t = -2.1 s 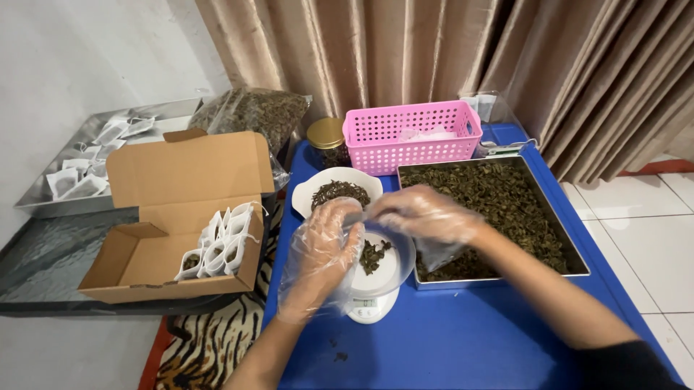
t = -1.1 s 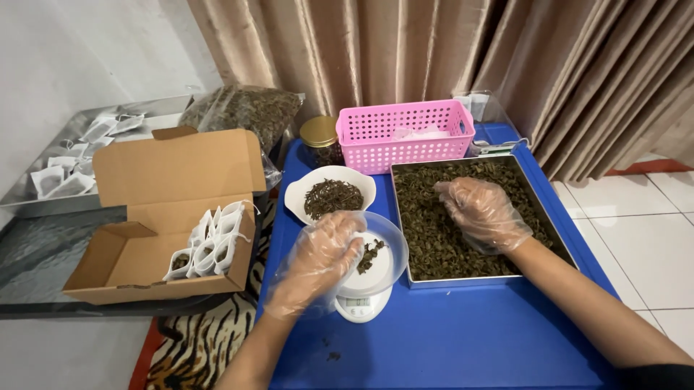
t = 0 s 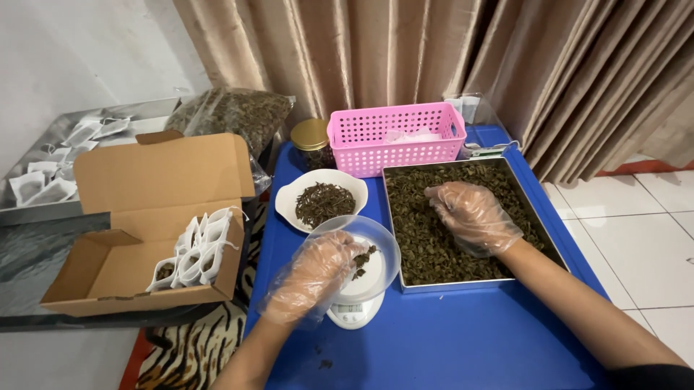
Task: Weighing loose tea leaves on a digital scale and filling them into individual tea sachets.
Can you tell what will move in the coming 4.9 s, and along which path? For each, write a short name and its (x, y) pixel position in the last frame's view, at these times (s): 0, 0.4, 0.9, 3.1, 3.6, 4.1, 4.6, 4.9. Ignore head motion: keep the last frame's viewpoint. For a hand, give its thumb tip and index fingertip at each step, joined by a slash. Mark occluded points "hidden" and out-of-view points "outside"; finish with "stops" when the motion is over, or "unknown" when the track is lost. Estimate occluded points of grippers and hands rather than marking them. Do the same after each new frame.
left hand: (357, 264)/(361, 252) (360, 258)/(362, 252) (369, 242)/(374, 239) (336, 245)/(340, 230) (335, 242)/(339, 227) (336, 241)/(339, 226) (338, 234)/(345, 222) (339, 234)/(343, 224)
right hand: (437, 201)/(437, 203) (437, 204)/(438, 205) (440, 196)/(434, 189) (387, 249)/(383, 250) (384, 237)/(386, 240) (433, 211)/(424, 216) stops

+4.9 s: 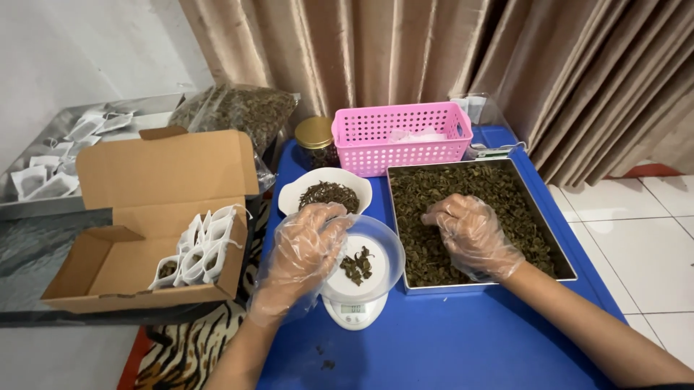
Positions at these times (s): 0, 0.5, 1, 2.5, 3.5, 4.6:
white drawstring tea sachet: hidden hidden hidden hidden (356, 222) (368, 239)
left hand: (342, 235)/(347, 224) (343, 236)/(346, 224) (344, 236)/(349, 223) (348, 235)/(350, 228) (350, 232)/(347, 227) (361, 239)/(362, 241)
right hand: (436, 216)/(428, 222) (435, 217)/(430, 224) (433, 215)/(424, 209) (405, 115)/(414, 136) (391, 224)/(371, 224) (386, 244)/(382, 223)

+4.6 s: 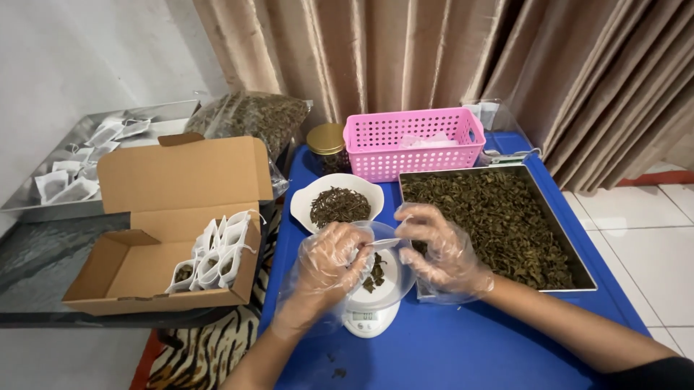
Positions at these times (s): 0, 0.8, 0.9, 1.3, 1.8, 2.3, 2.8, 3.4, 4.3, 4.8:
white drawstring tea sachet: (380, 244) (377, 250) (379, 249) (388, 263) (391, 265) (401, 268) (397, 271) (390, 270) (381, 269) (364, 255)
left hand: (372, 244)/(374, 246) (372, 243)/(372, 247) (375, 246)/(375, 248) (385, 256)/(385, 256) (382, 261)/(390, 251) (403, 277)/(405, 247) (404, 280)/(397, 245) (405, 280)/(407, 248) (386, 269)/(381, 251) (365, 264)/(361, 243)
right hand: (398, 249)/(394, 228) (394, 253)/(387, 247) (395, 254)/(389, 250) (388, 278)/(387, 260) (387, 277)/(373, 227) (398, 281)/(371, 234) (395, 294)/(363, 244) (388, 295)/(390, 292) (396, 293)/(373, 279) (397, 250)/(383, 237)

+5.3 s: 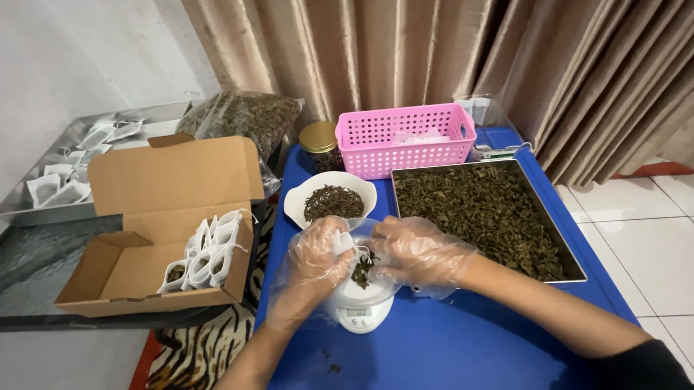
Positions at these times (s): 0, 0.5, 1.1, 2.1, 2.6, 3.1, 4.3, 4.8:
white drawstring tea sachet: (343, 244) (346, 246) (350, 247) (346, 245) (355, 249) (356, 250) (358, 249) (353, 245)
small portion of dried tea leaves: (362, 270) (362, 270) (363, 276) (376, 235) (360, 231) (361, 240) stops
left hand: (357, 246)/(348, 240) (362, 249)/(355, 245) (364, 255)/(355, 243) (362, 254)/(352, 234) (371, 257)/(359, 231) (374, 256)/(359, 227) (377, 259)/(366, 223) (361, 254)/(355, 226)
right hand: (379, 272)/(379, 251) (371, 289)/(378, 257) (368, 256)/(369, 261) (376, 247)/(365, 244) (370, 240)/(361, 229) (371, 247)/(358, 237) (365, 233)/(355, 229) (374, 235)/(366, 233)

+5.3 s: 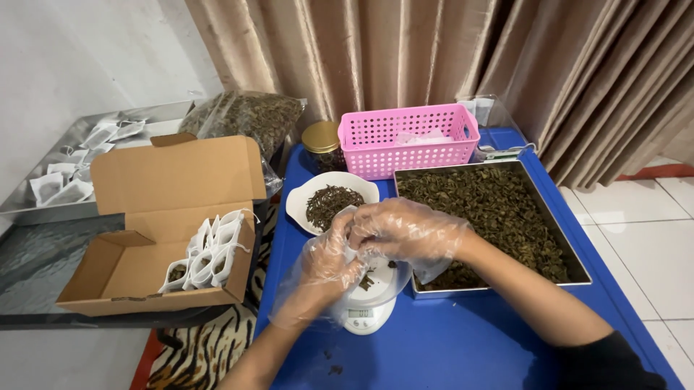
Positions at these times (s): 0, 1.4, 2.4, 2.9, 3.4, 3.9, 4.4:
white drawstring tea sachet: (351, 251) (387, 251) (390, 246) (390, 247) (391, 250) (391, 249) (388, 245)
left hand: (372, 255)/(359, 214) (382, 264)/(387, 257) (375, 263)/(382, 248) (374, 260)/(379, 253) (376, 260)/(378, 254) (374, 256)/(380, 247) (374, 257)/(377, 248)
right hand: (363, 248)/(356, 245) (410, 250)/(405, 241) (405, 250)/(398, 244) (404, 252)/(401, 241) (412, 242)/(407, 230) (408, 244)/(407, 237) (403, 246)/(403, 236)

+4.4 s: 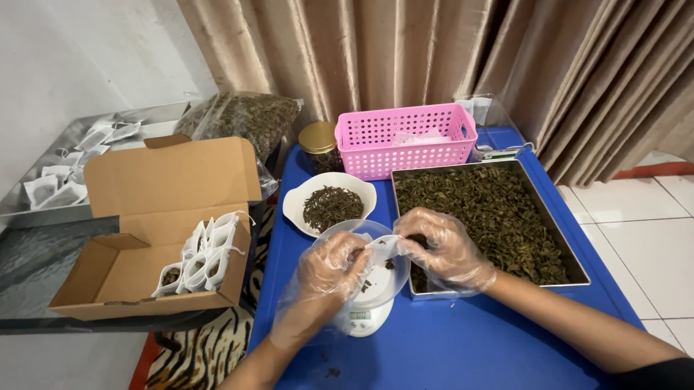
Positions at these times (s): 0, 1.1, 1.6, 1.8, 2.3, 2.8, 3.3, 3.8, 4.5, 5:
white drawstring tea sachet: (383, 248) (391, 256) (396, 254) (395, 254) (395, 259) (392, 259) (390, 264) (387, 269) (386, 251) (383, 265)
left hand: (368, 260)/(371, 251) (373, 266)/(381, 244) (379, 271)/(382, 254) (378, 267)/(381, 254) (376, 267)/(384, 254) (378, 266)/(382, 257) (376, 269)/(383, 259) (373, 264)/(383, 255) (376, 269)/(377, 260) (372, 267)/(384, 257)
right hand: (398, 248)/(397, 239) (400, 253)/(396, 251) (403, 251)/(399, 246) (402, 254)/(398, 249) (398, 257)/(394, 253) (397, 258)/(395, 254) (397, 261)/(395, 258) (397, 260)/(394, 256) (400, 248)/(397, 242) (393, 277)/(397, 270)

